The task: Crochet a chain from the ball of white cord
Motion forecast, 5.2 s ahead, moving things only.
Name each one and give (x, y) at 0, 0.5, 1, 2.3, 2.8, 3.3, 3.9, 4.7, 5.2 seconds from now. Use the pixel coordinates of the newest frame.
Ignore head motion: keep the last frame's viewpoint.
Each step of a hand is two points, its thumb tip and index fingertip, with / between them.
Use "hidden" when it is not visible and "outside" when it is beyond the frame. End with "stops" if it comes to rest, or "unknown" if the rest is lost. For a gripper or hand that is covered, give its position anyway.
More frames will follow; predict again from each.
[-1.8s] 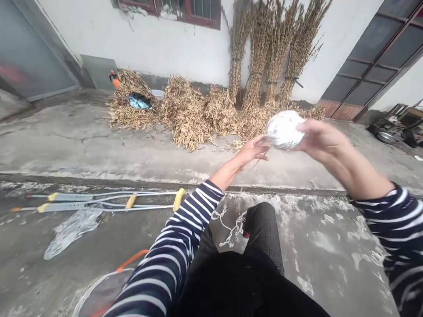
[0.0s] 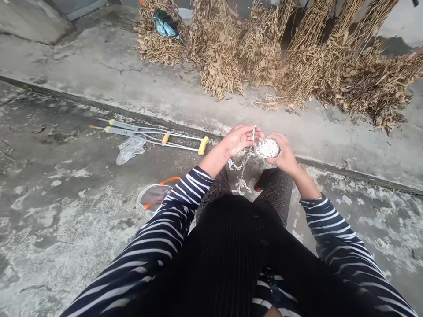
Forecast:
ball of white cord: (268, 149) (265, 165) (281, 148) hidden hidden outside (306, 145) (382, 146) (384, 149)
left hand: (258, 126)/(259, 131) (262, 145)/(254, 147) (273, 139)/(275, 138) (272, 109)/(273, 109) (265, 35)/(266, 45) (253, 121)/(256, 120) (293, 136)/(295, 138) (248, 142)/(249, 146) (243, 99)/(242, 106)
right hand: (267, 159)/(265, 140) (271, 172)/(263, 156) (287, 151)/(280, 136) unknown

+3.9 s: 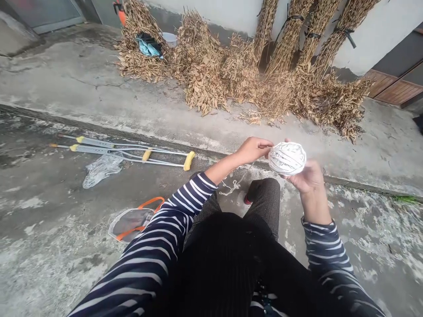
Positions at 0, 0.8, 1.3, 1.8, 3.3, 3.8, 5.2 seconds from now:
ball of white cord: (287, 158) (346, 159) (348, 162) (350, 165) (291, 163) (302, 155) (385, 156)
left hand: (275, 150)/(277, 151) (235, 156)/(236, 160) (227, 117)/(227, 122) (234, 140)/(237, 138) (279, 160)/(276, 163) (262, 161)/(259, 166) (244, 100)/(244, 106)
right hand: (298, 164)/(286, 140) (349, 177)/(351, 148) unknown

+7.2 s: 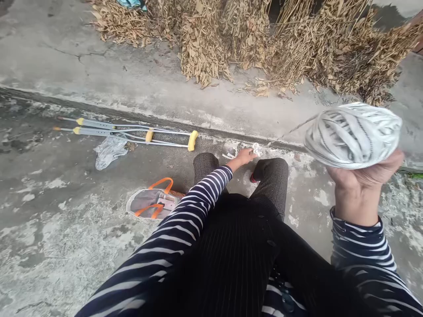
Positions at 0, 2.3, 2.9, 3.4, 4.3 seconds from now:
ball of white cord: (354, 136) hidden hidden hidden (344, 117)
left hand: (257, 157)/(255, 154) (250, 127)/(254, 123) (279, 157)/(278, 161) (226, 121)/(225, 118) (279, 127)/(276, 134)

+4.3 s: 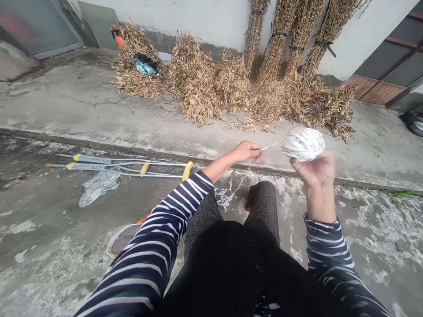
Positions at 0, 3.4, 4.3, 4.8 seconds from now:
ball of white cord: (304, 144) (299, 143) (381, 133) (373, 125)
left hand: (263, 154)/(261, 159) (284, 151)/(281, 157) (236, 146)/(234, 152) (225, 131)/(225, 136)
right hand: (312, 154)/(307, 133) (310, 150)/(301, 132) (390, 143)/(391, 125) unknown

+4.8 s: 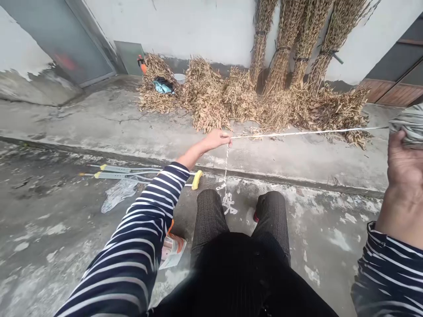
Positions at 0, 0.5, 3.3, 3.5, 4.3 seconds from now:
ball of white cord: (380, 132) (362, 123) hidden (383, 146) (286, 154)
left hand: (230, 141)/(230, 146) (235, 151)/(238, 148) (211, 133)/(210, 134) (234, 146)/(232, 148) (277, 162)/(276, 163)

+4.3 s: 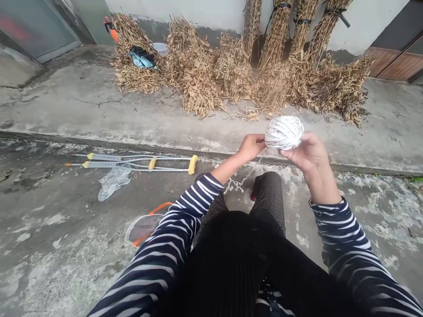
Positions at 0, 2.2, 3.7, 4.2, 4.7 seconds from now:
ball of white cord: (284, 133) (389, 138) outside (347, 103) (272, 160)
left hand: (274, 142)/(273, 144) (229, 142)/(233, 135) (244, 77)/(243, 79) (257, 106)/(256, 110) (245, 112)/(242, 116)
right hand: (295, 137)/(286, 120) (410, 154)/(419, 134) outside (346, 107)/(384, 85) (279, 159)/(266, 135)

